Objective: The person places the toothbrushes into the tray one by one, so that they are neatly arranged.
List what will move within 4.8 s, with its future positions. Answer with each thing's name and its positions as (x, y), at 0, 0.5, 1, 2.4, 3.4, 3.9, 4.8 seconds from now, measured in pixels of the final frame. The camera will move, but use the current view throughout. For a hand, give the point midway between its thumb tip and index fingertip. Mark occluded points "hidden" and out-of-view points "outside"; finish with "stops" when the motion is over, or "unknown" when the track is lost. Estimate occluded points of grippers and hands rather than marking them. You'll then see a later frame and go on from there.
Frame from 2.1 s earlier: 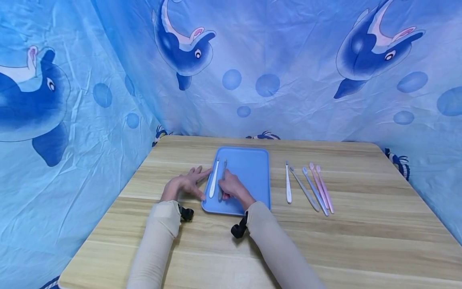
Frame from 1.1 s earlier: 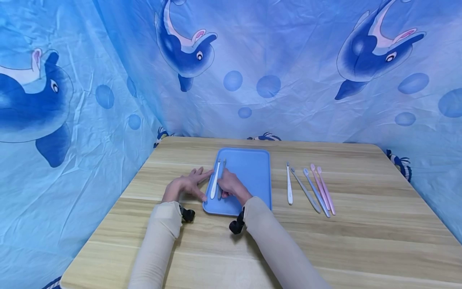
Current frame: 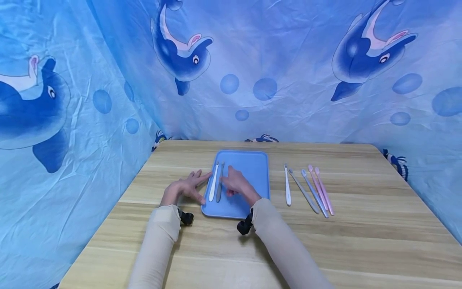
right hand: (221, 172) (224, 165) (242, 162) (296, 159) (325, 173) (324, 178) (326, 184)

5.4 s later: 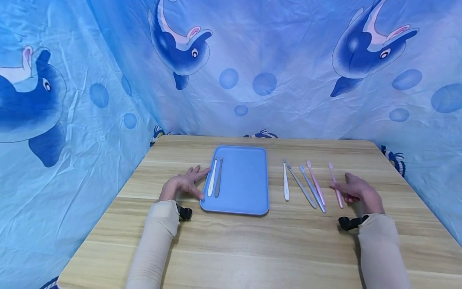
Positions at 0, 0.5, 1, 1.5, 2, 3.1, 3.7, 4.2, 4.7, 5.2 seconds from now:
pink toothbrush: (336, 185) (340, 185) (338, 184) (333, 177) (328, 169) (302, 164) (286, 164) (270, 164) (260, 166) (249, 169)
right hand: (338, 181) (333, 186) (331, 186) (327, 172) (323, 162) (296, 157) (281, 156) (265, 157) (254, 159) (242, 164)

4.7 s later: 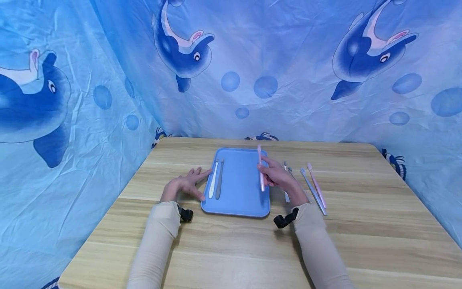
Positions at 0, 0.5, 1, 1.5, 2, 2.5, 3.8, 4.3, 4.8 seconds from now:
pink toothbrush: (261, 168) (250, 170) (243, 172) (237, 174) (231, 178) (229, 179) stops
right hand: (255, 161) (243, 166) (236, 166) (230, 168) (225, 172) stops

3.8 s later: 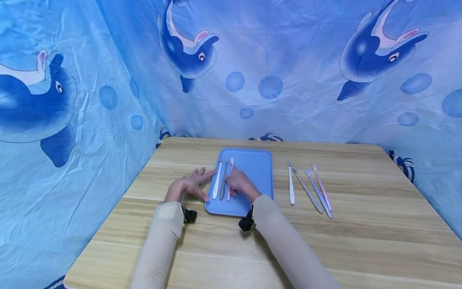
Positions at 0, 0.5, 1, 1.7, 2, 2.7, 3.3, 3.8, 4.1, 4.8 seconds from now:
right hand: (225, 176) (226, 174) (227, 174) (227, 175) (232, 170) (246, 168) (269, 162) (295, 160) (303, 162) (320, 171)

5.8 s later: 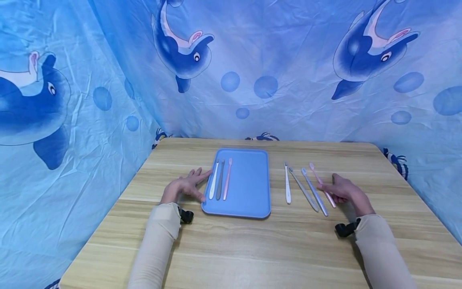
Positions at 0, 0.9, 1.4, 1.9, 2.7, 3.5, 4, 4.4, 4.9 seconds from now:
pink toothbrush: (323, 185) (336, 185) (334, 181) (326, 171) (311, 167) (294, 165) (283, 164) (273, 165) (263, 167)
right hand: (323, 185) (330, 188) (326, 179) (319, 168) (304, 162) (287, 159) (276, 160) (265, 160) (255, 161)

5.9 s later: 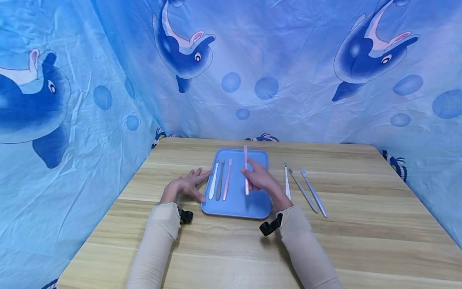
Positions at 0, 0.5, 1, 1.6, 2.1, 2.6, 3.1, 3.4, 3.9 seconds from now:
pink toothbrush: (246, 170) (239, 171) (236, 173) (235, 177) (235, 180) stops
right hand: (238, 164) (231, 166) (228, 167) (227, 173) (227, 177) (226, 179) (226, 180) (227, 177) (228, 176)

